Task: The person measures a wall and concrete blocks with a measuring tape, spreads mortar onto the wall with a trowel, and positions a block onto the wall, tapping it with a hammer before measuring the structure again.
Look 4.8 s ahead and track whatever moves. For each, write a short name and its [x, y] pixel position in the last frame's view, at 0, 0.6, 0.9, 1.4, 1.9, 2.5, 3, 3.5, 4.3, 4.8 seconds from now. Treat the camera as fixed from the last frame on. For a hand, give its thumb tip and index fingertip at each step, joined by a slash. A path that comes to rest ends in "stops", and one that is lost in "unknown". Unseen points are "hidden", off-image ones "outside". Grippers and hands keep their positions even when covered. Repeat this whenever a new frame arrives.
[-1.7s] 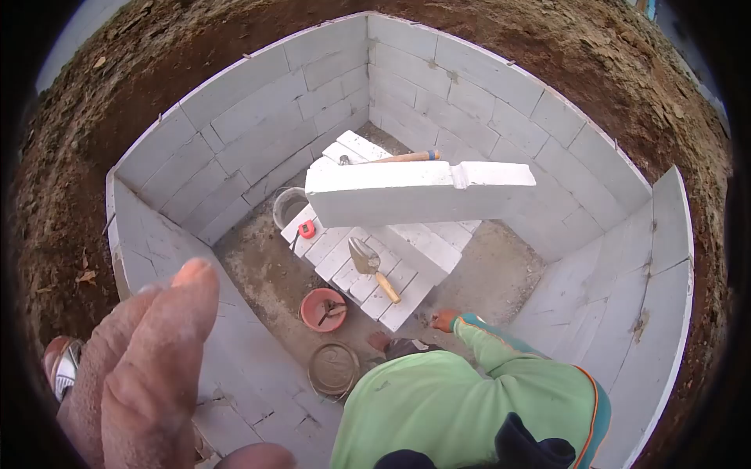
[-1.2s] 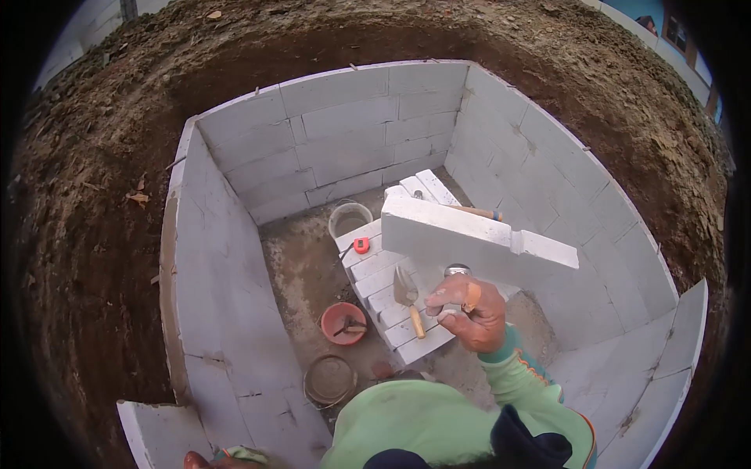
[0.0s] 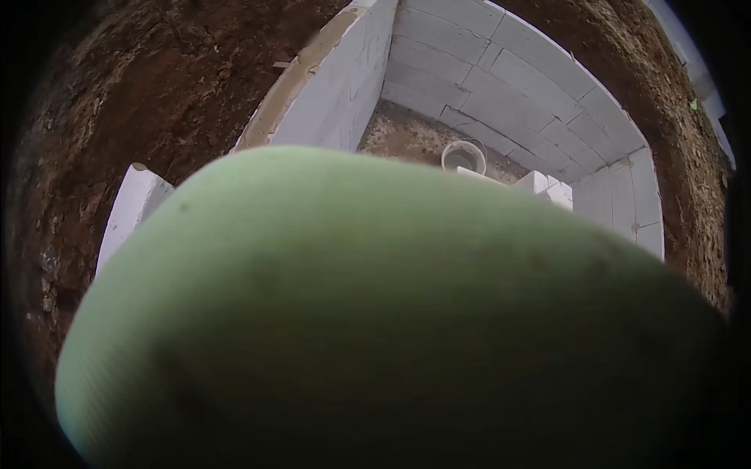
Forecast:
notched white concrete block: [540, 188] [540, 188] [540, 188] [540, 188] [555, 257] [518, 264] [418, 120] [280, 44] [256, 91] [255, 100]
left hand: [610, 428]/[625, 419] [609, 391]/[622, 382] [473, 287]/[472, 274] [522, 201]/[500, 198] [547, 191]/[544, 196] [466, 198]/[474, 212] [310, 106]/[282, 84] [211, 29]/[149, 7] [180, 166]/[139, 115] [189, 183]/[147, 129]
right hand: [464, 341]/[467, 337] [448, 345]/[450, 344] [505, 341]/[504, 341] [613, 361]/[616, 367] [611, 340]/[592, 346] [628, 304]/[619, 299] [566, 137]/[549, 127] outside outside outside

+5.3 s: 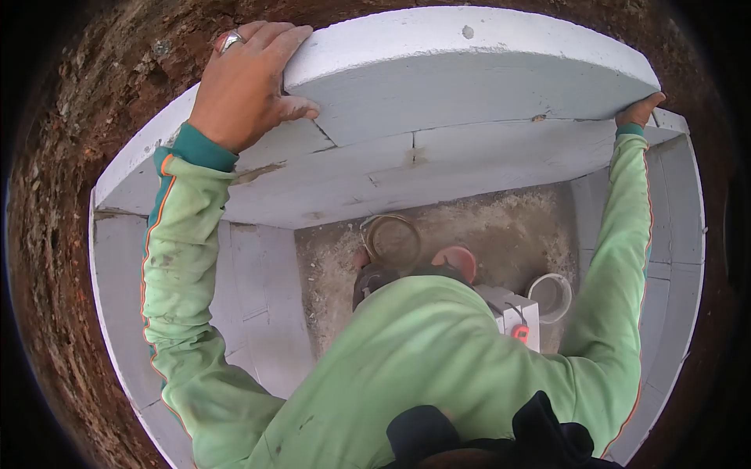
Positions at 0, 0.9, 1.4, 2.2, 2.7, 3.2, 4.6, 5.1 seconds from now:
wooden-handled hammer: [506, 438] [506, 438] [506, 438] [516, 424] [546, 352] [605, 204] [626, 193] [626, 180]
left hand: [296, 105]/[306, 26] [294, 100]/[313, 21] [372, 249]/[370, 229] [343, 258]/[349, 237] [304, 111]/[262, 41] [309, 93]/[298, 30] [310, 90]/[308, 33] [306, 91]/[313, 27]
right hand: [665, 98]/[644, 75] [655, 98]/[639, 83] [490, 299]/[494, 295] [504, 433]/[510, 433] [568, 340]/[567, 335] [622, 185]/[621, 181] [642, 176]/[641, 173] [633, 152]/[630, 152]

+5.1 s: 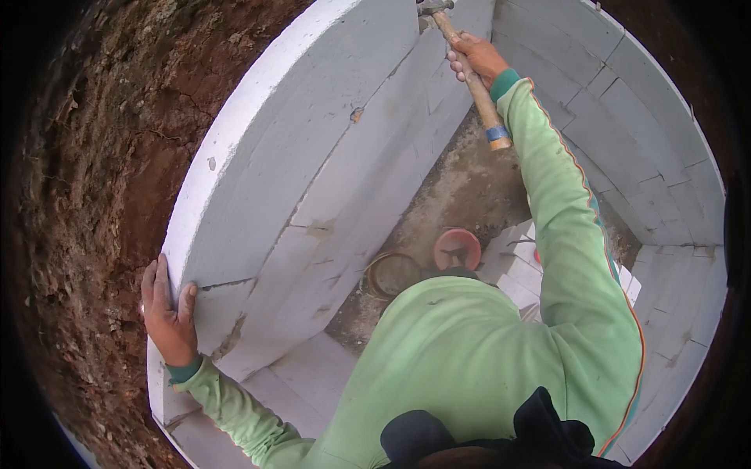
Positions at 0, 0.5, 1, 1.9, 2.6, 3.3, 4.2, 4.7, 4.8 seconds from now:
wooden-handled hammer: [467, 70] [470, 69] [430, 118] [392, 90] [172, 142] [185, 211] [430, 30] [426, 37] [428, 37]
left hand: [190, 286]/[158, 254] [273, 140]/[256, 96] [256, 143]/[253, 102] [300, 253]/[239, 266] [195, 296]/[144, 302] [201, 301]/[159, 295] [196, 259]/[158, 241] [194, 258]/[165, 259] [194, 259]/[164, 259]
right hand: [452, 40]/[452, 42] [456, 36]/[454, 37] [432, 90]/[433, 93] [389, 90]/[383, 59] [208, 116]/[197, 97] [205, 181]/[196, 161] outside stops

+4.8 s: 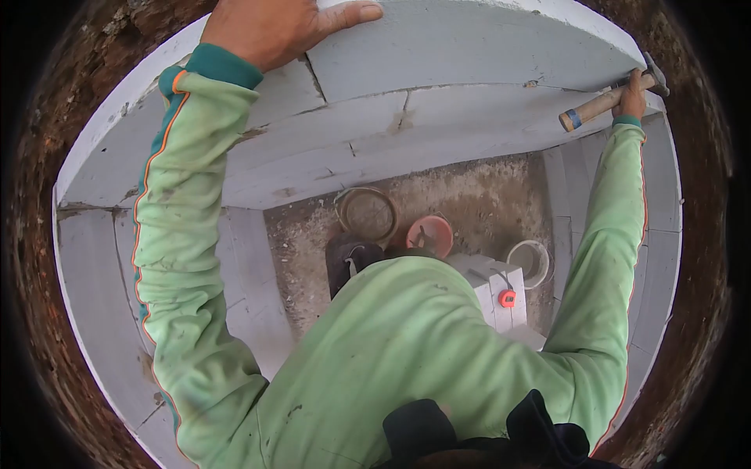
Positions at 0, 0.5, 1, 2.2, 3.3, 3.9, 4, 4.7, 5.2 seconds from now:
notched white concrete block: [469, 45] [467, 51] [442, 49] [452, 8] stops
wooden-handled hammer: [604, 102] [605, 104] [609, 108] [517, 168] [398, 158] [425, 90] [428, 6] [395, 43] [429, 203]
left hand: [370, 12]/outside [363, 24]/outside [364, 20]/outside [281, 119]/[333, 68] [269, 112]/[337, 80] [269, 109]/[337, 83] [277, 116]/[345, 97] [275, 111]/[339, 81] [308, 181]/[349, 146]
right hand: [637, 68]/[629, 73] [637, 69]/[626, 78] [634, 73]/[628, 77] [490, 164]/[500, 156] [374, 156]/[390, 138] [377, 87]/[417, 88] [368, 6]/[420, 5] [359, 46]/[393, 53] [432, 184]/[429, 194]

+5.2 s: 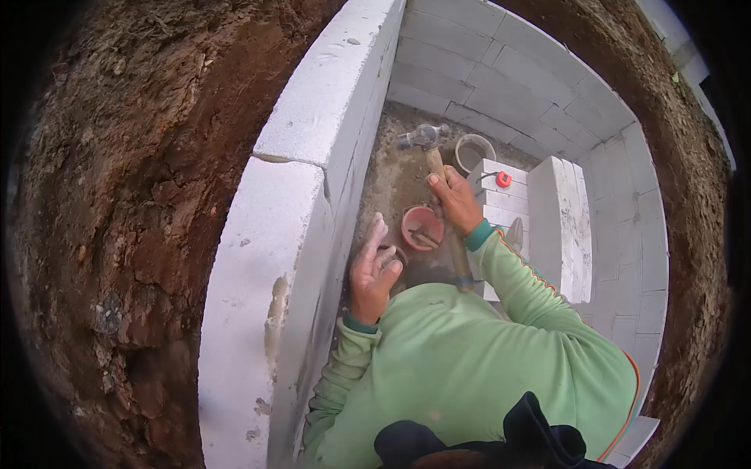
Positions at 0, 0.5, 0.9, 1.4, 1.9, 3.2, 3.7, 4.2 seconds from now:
wooden-handled hammer: [442, 188] [526, 198] [589, 233] [580, 246] stops
brown mortar bucket: [391, 260] [391, 260] [391, 260] [391, 260] [391, 260] [387, 265] [382, 267] [375, 277]
left hand: [398, 264]/[377, 221] [400, 266]/[388, 237] [372, 210]/[402, 199] [434, 203]/[435, 200] [494, 226]/[500, 199] [384, 292]/[369, 287] [376, 291]/[359, 293] [357, 281]/[356, 286]
right hand: [431, 178]/[433, 185] [520, 205]/[520, 204] [586, 241]/[588, 235] [572, 247]/[579, 246] [570, 245]/[581, 247] [567, 238]/[580, 240] [566, 236]/[581, 239] [572, 244]/[583, 244]

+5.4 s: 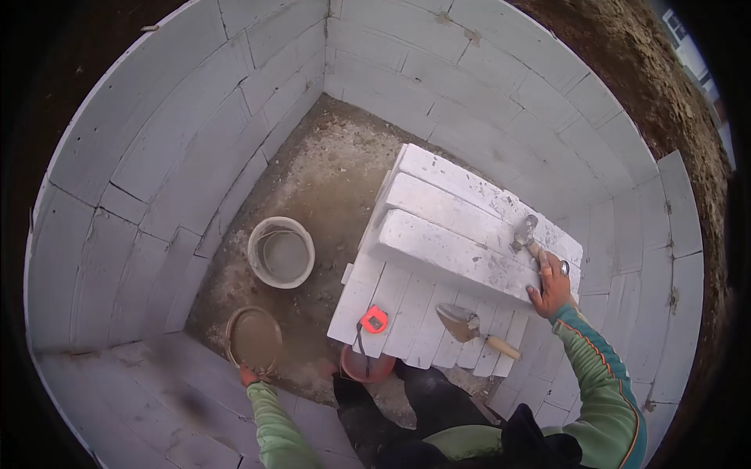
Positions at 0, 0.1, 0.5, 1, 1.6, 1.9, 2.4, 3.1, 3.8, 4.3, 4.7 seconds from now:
brown mortar bucket: [255, 340] [252, 328] [246, 321] stops
red tape measure: [374, 320] [374, 320] [374, 320] [374, 320] [374, 320] [367, 312] [371, 346] outside outside outside hidden
left hand: [240, 360]/[243, 358] [240, 343]/[241, 340] [258, 345]/[245, 348] [400, 333]/[374, 307] [412, 437]/[387, 428] [418, 464]/[397, 463] outside/[376, 468] outside outside outside unknown
right hand: [530, 286]/[545, 249] [527, 285]/[541, 248] [524, 285]/[538, 249] [536, 280]/[543, 254] [452, 343]/[444, 331] [389, 324]/[366, 308] [375, 360]/[363, 338] outside outside unknown

